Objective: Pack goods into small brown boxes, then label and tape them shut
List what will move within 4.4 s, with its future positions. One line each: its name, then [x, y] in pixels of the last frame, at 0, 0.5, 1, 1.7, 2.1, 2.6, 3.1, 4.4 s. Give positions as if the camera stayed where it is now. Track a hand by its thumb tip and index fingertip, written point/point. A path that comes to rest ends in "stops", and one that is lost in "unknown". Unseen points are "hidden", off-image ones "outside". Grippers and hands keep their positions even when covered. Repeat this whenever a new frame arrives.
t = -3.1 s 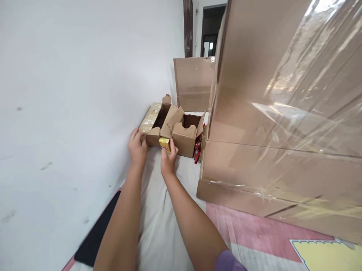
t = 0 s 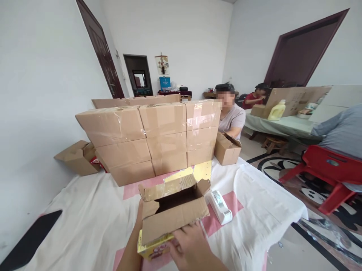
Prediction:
small brown cardboard box: [173, 209] [174, 212] [174, 217] [180, 204] [179, 205] [179, 206] [163, 199] [177, 211]
yellow snack carton: [154, 247] [155, 250] [157, 251] [158, 254] [160, 270] [162, 266] [231, 201] [168, 204]
right hand: [172, 242]/[172, 241] [174, 246]/[169, 242] [172, 258]/[169, 239] [172, 249]/[164, 228] [177, 268]/[162, 248] [180, 261]/[164, 247] [231, 214]/[224, 185] [174, 204]/[168, 200]

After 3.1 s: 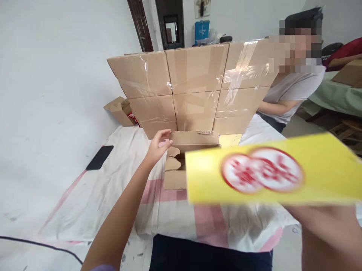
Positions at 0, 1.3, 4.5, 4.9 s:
small brown cardboard box: [184, 154] [198, 168] [207, 155] [204, 163]
yellow snack carton: [271, 172] [188, 160] hidden hidden
left hand: [171, 139]/[169, 131] [168, 148]/[175, 147] unknown
right hand: [266, 185]/[266, 152] [193, 161]/[188, 157] [224, 169]/[216, 158] [232, 170]/[233, 157]

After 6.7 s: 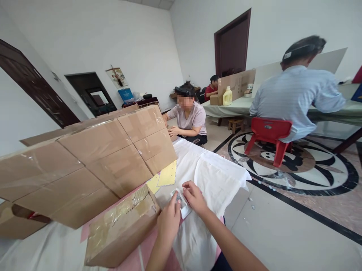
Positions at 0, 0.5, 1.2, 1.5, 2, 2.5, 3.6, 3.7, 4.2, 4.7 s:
left hand: [177, 202]/[177, 193] [177, 202]/[177, 193] [176, 203]/[176, 192] [176, 203]/[176, 193] [175, 203]/[176, 192] [178, 202]/[176, 193] [187, 213]/[173, 192] stops
right hand: [184, 189]/[182, 188] [176, 186]/[172, 187] [178, 178]/[174, 185] [174, 180]/[173, 185] [177, 181]/[174, 185] [174, 183]/[174, 188] [173, 195]/[174, 195] [174, 197]/[175, 197] [189, 212]/[181, 203] [188, 208]/[191, 210]

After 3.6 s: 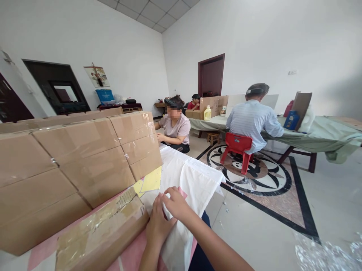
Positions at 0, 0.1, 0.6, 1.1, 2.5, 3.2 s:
right hand: [163, 195]/[162, 196] [164, 197]/[163, 198] [176, 211]/[169, 203] [175, 208]/[177, 210] [172, 209]/[176, 218] [171, 211]/[178, 220]

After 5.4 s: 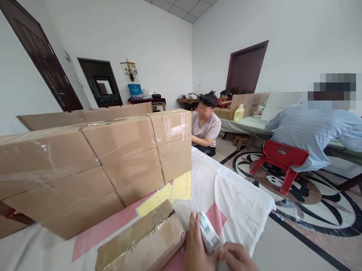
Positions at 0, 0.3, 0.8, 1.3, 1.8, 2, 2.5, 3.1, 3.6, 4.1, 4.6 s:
small brown cardboard box: [143, 243] [143, 243] [143, 243] [143, 243] [134, 259] [137, 256] [139, 255] [140, 252] [140, 252] [144, 250] [147, 250]
white tape dispenser: [208, 233] [205, 225] stops
strip of clear tape: [219, 248] [204, 238] [149, 234] [156, 227] [152, 235] [153, 235] [154, 231] [151, 230] stops
left hand: [212, 249]/[195, 215] [202, 250]/[193, 227] [119, 228]/[127, 229] [128, 228]/[132, 237] [133, 238]/[128, 253] [137, 235]/[134, 249] [139, 237]/[137, 240] [142, 240]/[137, 234] [140, 233]/[139, 223] [141, 230]/[140, 224] [144, 244]/[145, 228]
right hand: [219, 244]/[222, 262] [205, 245]/[204, 254] [142, 254]/[142, 260] [151, 240]/[152, 220] [155, 229]/[148, 216] [156, 229]/[148, 216] [156, 229]/[148, 216] [154, 230]/[147, 219] [154, 231]/[147, 219] [155, 231]/[147, 219] [157, 233]/[148, 223]

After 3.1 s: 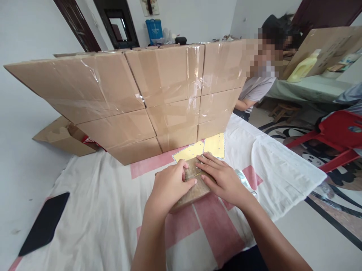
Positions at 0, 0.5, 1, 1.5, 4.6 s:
left hand: [193, 180]/[188, 174] [190, 175]/[187, 167] [190, 172]/[187, 168] [196, 183]/[192, 172] [34, 223]/[22, 219]
right hand: [203, 175]/[195, 165] [204, 176]/[194, 166] [205, 176]/[195, 166] [208, 178]/[198, 168] [148, 188]/[141, 183]

